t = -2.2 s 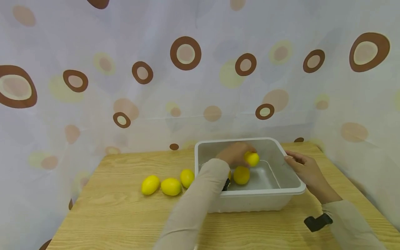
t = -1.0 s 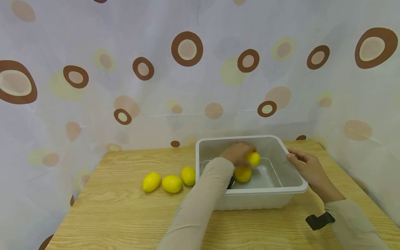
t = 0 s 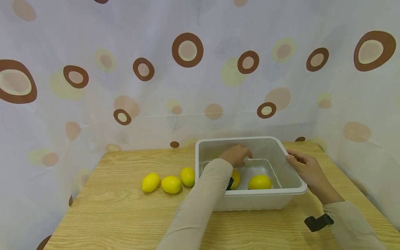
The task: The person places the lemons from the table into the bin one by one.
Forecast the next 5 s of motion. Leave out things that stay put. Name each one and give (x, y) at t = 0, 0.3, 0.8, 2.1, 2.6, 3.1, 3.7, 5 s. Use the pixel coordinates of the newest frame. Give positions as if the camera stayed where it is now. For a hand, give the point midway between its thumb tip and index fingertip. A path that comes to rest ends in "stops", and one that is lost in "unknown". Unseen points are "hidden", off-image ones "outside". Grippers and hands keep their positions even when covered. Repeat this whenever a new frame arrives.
left hand: (251, 160) (255, 158) (263, 144) (221, 128) (186, 153) (162, 176) (160, 179) (161, 179)

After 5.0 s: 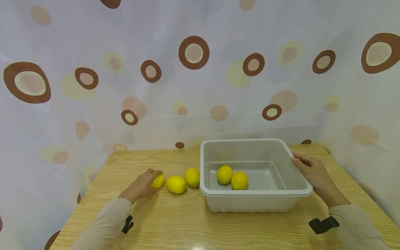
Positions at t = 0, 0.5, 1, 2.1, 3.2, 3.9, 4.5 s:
yellow lemon: (157, 181) (157, 168) (175, 148) (242, 135) (252, 156) (247, 163) (247, 169)
left hand: (166, 179) (166, 166) (185, 147) (249, 134) (257, 157) (252, 163) (248, 163)

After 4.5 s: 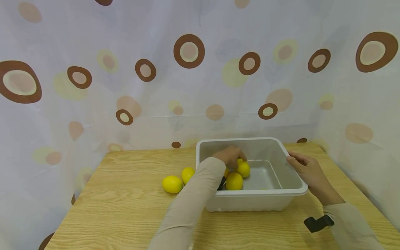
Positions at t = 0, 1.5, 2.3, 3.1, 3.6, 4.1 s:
left hand: (244, 162) (256, 149) (241, 131) (205, 141) (187, 161) (185, 177)

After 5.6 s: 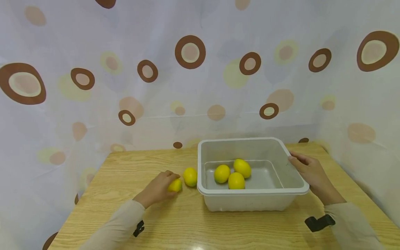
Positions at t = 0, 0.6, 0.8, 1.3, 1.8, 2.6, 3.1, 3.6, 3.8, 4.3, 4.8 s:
yellow lemon: (174, 185) (169, 162) (172, 155) (184, 147) (207, 136) (251, 138) (260, 144) (260, 153) (260, 157) (258, 163) (255, 166)
left hand: (184, 183) (180, 162) (183, 155) (195, 146) (217, 136) (259, 139) (266, 145) (265, 153) (264, 157) (262, 163) (259, 165)

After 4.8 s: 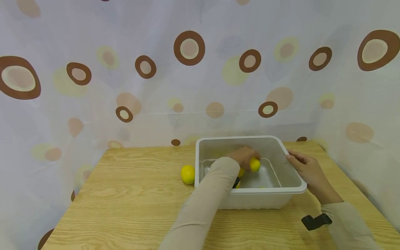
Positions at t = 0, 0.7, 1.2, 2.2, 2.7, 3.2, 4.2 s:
yellow lemon: (254, 165) (249, 167) (248, 170) stops
left hand: (258, 163) (253, 167) (250, 163) (262, 151) (235, 134) (205, 136) (198, 170)

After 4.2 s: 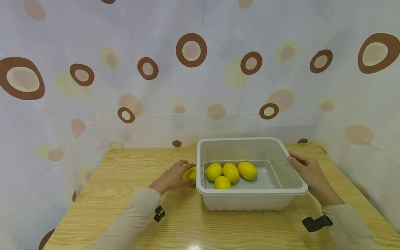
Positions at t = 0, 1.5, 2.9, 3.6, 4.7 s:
yellow lemon: (190, 175) (191, 177) (228, 124) (260, 137) (265, 164)
left hand: (200, 171) (199, 174) (238, 125) (268, 139) (271, 165)

